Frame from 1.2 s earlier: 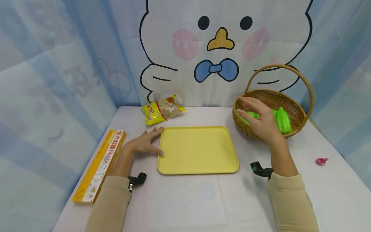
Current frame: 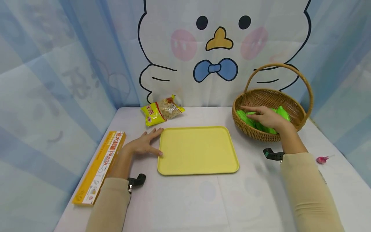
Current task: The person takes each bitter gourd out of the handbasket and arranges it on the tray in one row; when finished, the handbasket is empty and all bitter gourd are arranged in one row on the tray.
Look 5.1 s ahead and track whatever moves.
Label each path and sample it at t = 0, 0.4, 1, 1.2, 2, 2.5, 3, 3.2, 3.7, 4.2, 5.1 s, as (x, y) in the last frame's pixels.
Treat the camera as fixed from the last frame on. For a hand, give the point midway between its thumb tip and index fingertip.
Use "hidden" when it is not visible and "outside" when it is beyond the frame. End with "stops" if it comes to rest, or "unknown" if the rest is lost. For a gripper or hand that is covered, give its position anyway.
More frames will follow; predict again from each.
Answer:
green bitter gourd: (244, 117) (244, 118) (245, 118) (244, 117) (244, 107) (224, 105) (204, 113) (202, 116) (188, 126) (178, 138) (170, 146)
right hand: (244, 112) (241, 114) (242, 114) (243, 112) (244, 99) (225, 100) (206, 109) (203, 112) (189, 121) (178, 132) (171, 139)

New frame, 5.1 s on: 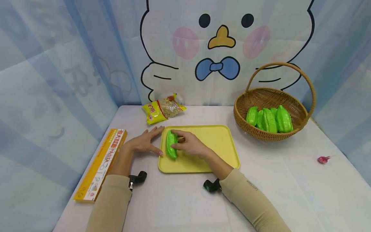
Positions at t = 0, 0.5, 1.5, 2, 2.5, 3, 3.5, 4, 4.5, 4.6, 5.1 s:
right hand: (172, 137) (172, 137) (173, 136) (181, 125) (193, 115) (218, 101) (236, 98) (251, 98) (259, 104) (260, 106) (263, 112)

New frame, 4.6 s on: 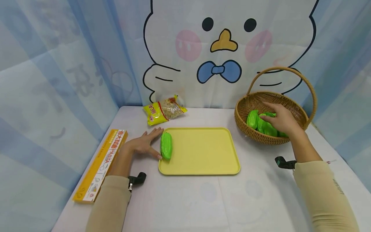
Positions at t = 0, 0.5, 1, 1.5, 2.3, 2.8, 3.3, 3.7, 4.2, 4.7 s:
green bitter gourd: (270, 126) (270, 124) (269, 124) (270, 125) (268, 119) (261, 112) (250, 109) (244, 107) (226, 113) (208, 120)
right hand: (261, 109) (264, 115) (263, 119) (264, 121) (263, 109) (254, 105) (243, 103) (238, 101) (222, 106) (206, 113)

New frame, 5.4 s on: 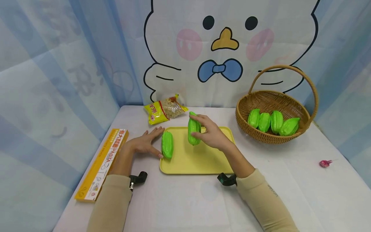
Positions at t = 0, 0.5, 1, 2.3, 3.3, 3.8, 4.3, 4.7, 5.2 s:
green bitter gourd: (194, 129) (185, 137) (184, 142) (179, 145) stops
right hand: (191, 125) (184, 132) (181, 138) (179, 139) (190, 124) (208, 113) (222, 105) (235, 100) (245, 99)

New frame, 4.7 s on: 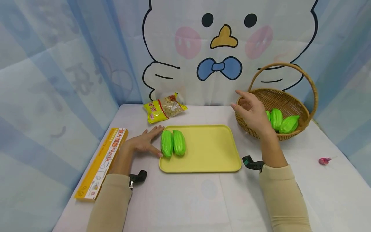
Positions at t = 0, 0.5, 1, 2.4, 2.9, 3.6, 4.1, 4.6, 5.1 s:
green bitter gourd: (253, 116) (253, 116) (253, 116) (251, 117) (249, 117) (249, 116) (252, 110) (253, 104) (249, 98)
right hand: (234, 98) (245, 97) (251, 100) (250, 111) (249, 113) (246, 114) (249, 108) (251, 101) (248, 94)

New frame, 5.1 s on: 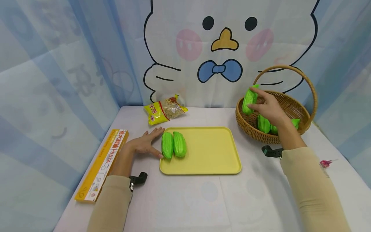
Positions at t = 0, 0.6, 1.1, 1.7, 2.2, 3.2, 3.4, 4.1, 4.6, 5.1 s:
green bitter gourd: (250, 100) (239, 94) (230, 100) (217, 111) (206, 120) (192, 133) (191, 135) (192, 141) stops
right hand: (248, 96) (239, 92) (230, 97) (218, 109) (208, 116) (192, 129) (191, 131) (192, 135) stops

